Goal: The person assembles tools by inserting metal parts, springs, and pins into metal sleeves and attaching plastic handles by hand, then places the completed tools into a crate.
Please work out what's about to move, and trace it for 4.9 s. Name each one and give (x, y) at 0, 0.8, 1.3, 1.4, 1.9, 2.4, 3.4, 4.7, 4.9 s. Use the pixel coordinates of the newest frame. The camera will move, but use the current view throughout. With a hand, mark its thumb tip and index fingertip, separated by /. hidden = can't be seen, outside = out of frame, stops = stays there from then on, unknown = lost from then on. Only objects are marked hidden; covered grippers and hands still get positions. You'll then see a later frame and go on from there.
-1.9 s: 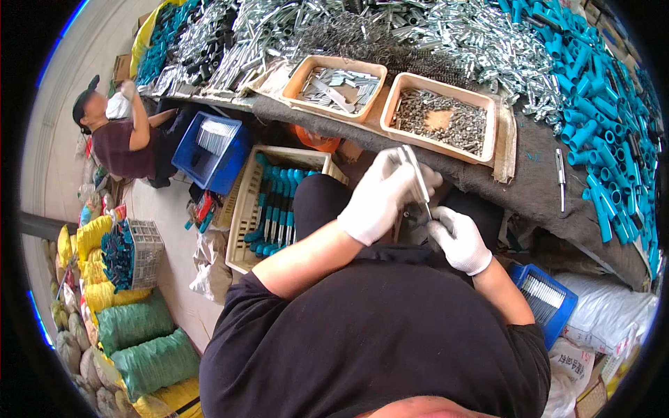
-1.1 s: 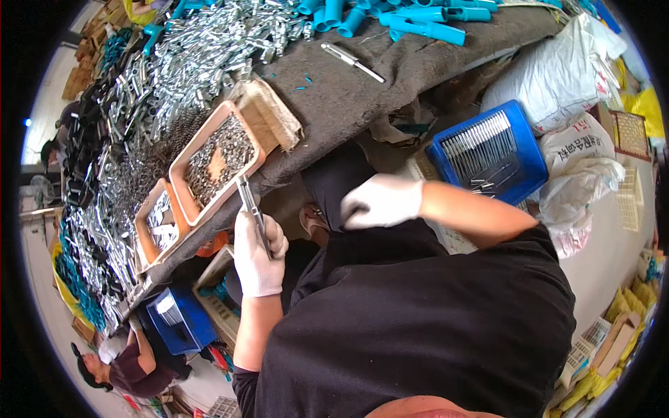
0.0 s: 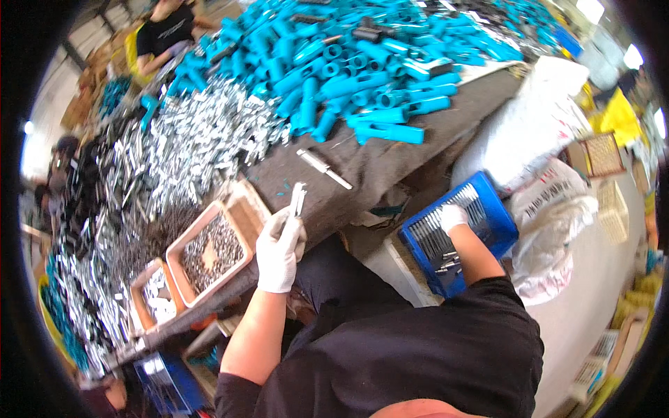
slotted silver metal sleeve: (295, 207) (237, 323) (234, 317) (235, 318) (244, 322) (246, 331) (260, 332) (268, 332) (263, 339)
thin metal plunger rod: hidden (246, 302) (250, 297) (253, 296) (261, 312) (245, 292) (256, 313) (268, 313) (269, 310)
left hand: (293, 215)/(297, 208) (257, 327)/(258, 325) (252, 328)/(254, 325) (251, 329)/(254, 326) (259, 338)/(261, 331) (246, 342)/(257, 334) (261, 344)/(272, 329) (264, 342)/(278, 329) (256, 348)/(272, 332)
right hand: (445, 211)/(446, 211) (253, 305)/(245, 296) (254, 303)/(245, 288) (255, 303)/(246, 285) (267, 318)/(256, 307) (252, 281)/(242, 285) (264, 304)/(253, 312) (276, 306)/(267, 310) (276, 304)/(267, 309)

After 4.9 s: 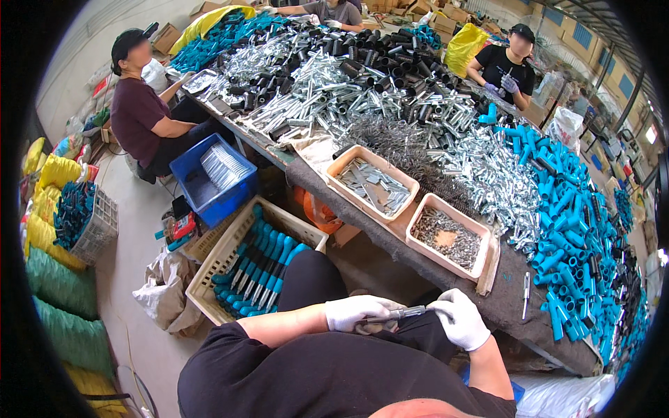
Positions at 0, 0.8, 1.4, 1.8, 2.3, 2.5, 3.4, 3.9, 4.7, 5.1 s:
slotted silver metal sleeve: (401, 313) (404, 312) (399, 315) (408, 304) (406, 310) (403, 309) (372, 273) (358, 266) (360, 268) (361, 279)
thin metal plunger rod: (429, 308) hidden hidden (437, 295) hidden hidden hidden hidden hidden hidden
left hand: (394, 311)/(406, 317) (396, 313)/(401, 321) (394, 315)/(401, 319) (394, 310)/(403, 314) (396, 313)/(405, 314) (394, 311)/(406, 312) (364, 277)/(376, 282) (351, 268)/(361, 273) (352, 270)/(364, 275) (354, 281)/(364, 285)
right hand: (437, 312)/(432, 307) (439, 313)/(432, 308) (424, 315)/(424, 307) (439, 295)/(429, 292) (429, 299)/(416, 296) (426, 299)/(412, 296) (465, 188)/(462, 182) (448, 163)/(437, 155) (466, 212)/(462, 204) (455, 247)/(454, 239)

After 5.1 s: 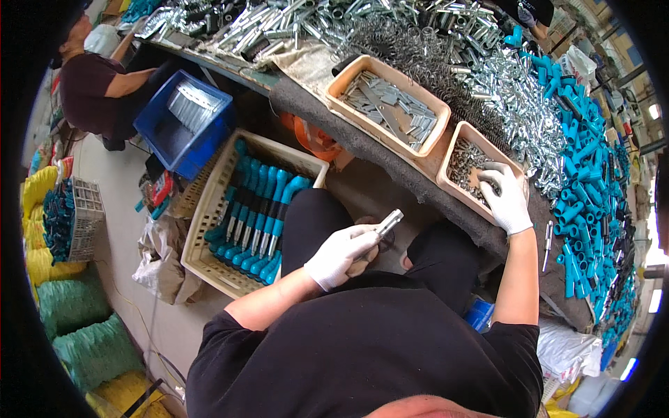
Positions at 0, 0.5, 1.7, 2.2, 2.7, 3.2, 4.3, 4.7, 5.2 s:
slotted silver metal sleeve: (382, 229) (381, 232) (375, 234) (373, 239) (375, 237) (374, 235) (425, 284) (436, 273) (443, 279)
dark coil spring: hidden hidden hidden hidden hidden hidden (458, 275) (460, 263) (472, 267)
teal plastic handle with slot: hidden hidden hidden hidden hidden hidden (581, 284) (570, 272) (537, 267)
left hand: (375, 234)/(385, 235) (375, 238)/(386, 239) (367, 238)/(378, 236) (367, 245)/(377, 244) (369, 244)/(380, 242) (368, 242)/(377, 242) (423, 288)/(423, 287) (437, 276)/(432, 278) (441, 284)/(437, 286)
right hand: (484, 186)/(483, 177) (495, 166)/(494, 158) (497, 71)/(501, 69) (504, 87)/(504, 81) (500, 87)/(501, 81) (471, 69)/(473, 70) (473, 272)/(475, 255) (561, 261)/(568, 253) (547, 262)/(547, 246)

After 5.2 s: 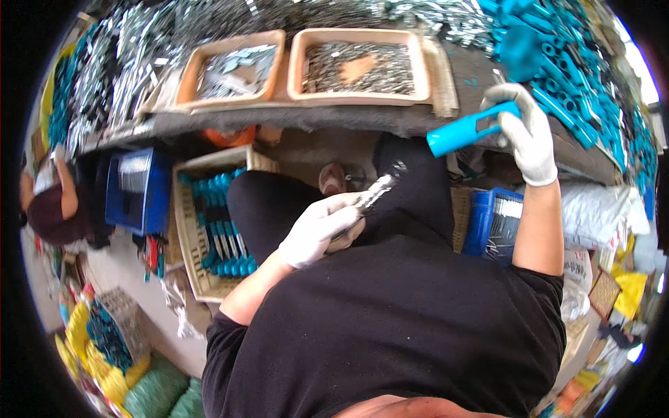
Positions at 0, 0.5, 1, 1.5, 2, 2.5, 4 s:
slotted silver metal sleeve: (366, 199) (340, 215) (328, 234) (319, 230) (329, 230) (321, 247) hidden
dark coil spring: (397, 169) (366, 187) hidden hidden hidden hidden hidden
teal plastic handle with slot: (473, 129) (385, 155) (344, 202) (341, 195) (345, 194) (333, 214) (274, 174)
left hand: (358, 207)/(372, 209) (334, 224)/(351, 221) (333, 229)/(335, 232) (320, 208)/(321, 237) (326, 207)/(347, 218) (328, 202)/(355, 210) (293, 186)/(311, 185)
right hand: (498, 117)/(488, 98) (426, 128)/(417, 118) (364, 164)/(374, 167) (361, 157)/(368, 164) (368, 152)/(372, 162) (351, 177)/(355, 185) (328, 41)/(325, 40)

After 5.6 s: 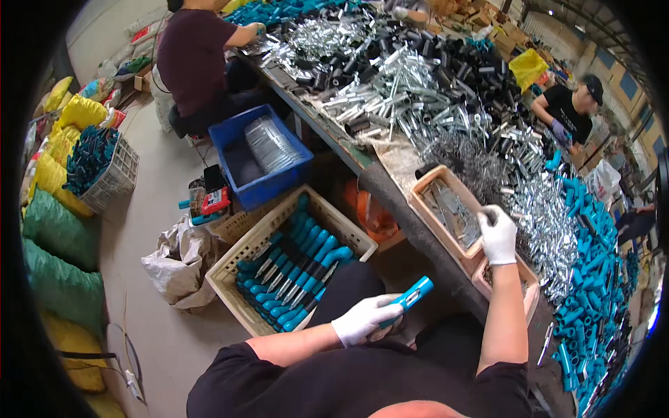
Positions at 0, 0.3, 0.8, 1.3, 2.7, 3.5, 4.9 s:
teal plastic handle with slot: (409, 298) (413, 294) (420, 301) (430, 306) (442, 342) (470, 308) (439, 308)
small flat metal strip: (480, 214) (428, 283) hidden hidden hidden hidden hidden
left hand: (401, 307)/(410, 304) (408, 303)/(415, 301) (417, 312)/(421, 304) (426, 322)/(429, 306) (419, 347)/(417, 349) (454, 319)/(453, 327) (440, 312)/(439, 324)
right hand: (480, 215)/(482, 213) (441, 280)/(438, 275) (430, 308)/(432, 307) (436, 314)/(452, 293) (438, 349)/(455, 329) (471, 313)/(478, 283) (521, 282)/(523, 280)

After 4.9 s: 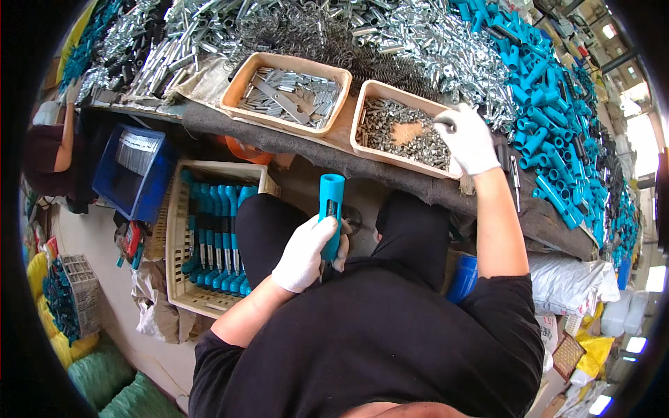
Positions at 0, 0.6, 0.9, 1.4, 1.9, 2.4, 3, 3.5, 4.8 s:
teal plastic handle with slot: (330, 212) (339, 210) (353, 195) (371, 196) (402, 217) (386, 213) (363, 194) (355, 200) (392, 215)
small metal pin: hidden (418, 118) (424, 137) (378, 217) hidden hidden hidden hidden hidden
left hand: (330, 219)/(346, 229) (338, 218)/(354, 220) (350, 209)/(362, 208) (382, 225)/(363, 205) (397, 248)/(389, 224) (375, 238)/(376, 205) (357, 214)/(359, 196) (352, 214)/(362, 205) (380, 239)/(384, 208)
right hand: (440, 127)/(443, 123) (421, 124)/(425, 121) (425, 146)/(425, 136) (381, 218)/(383, 209) (399, 234)/(401, 182) (428, 162)/(425, 158) (433, 131)/(433, 128) (426, 128)/(429, 122) (392, 234)/(403, 213)

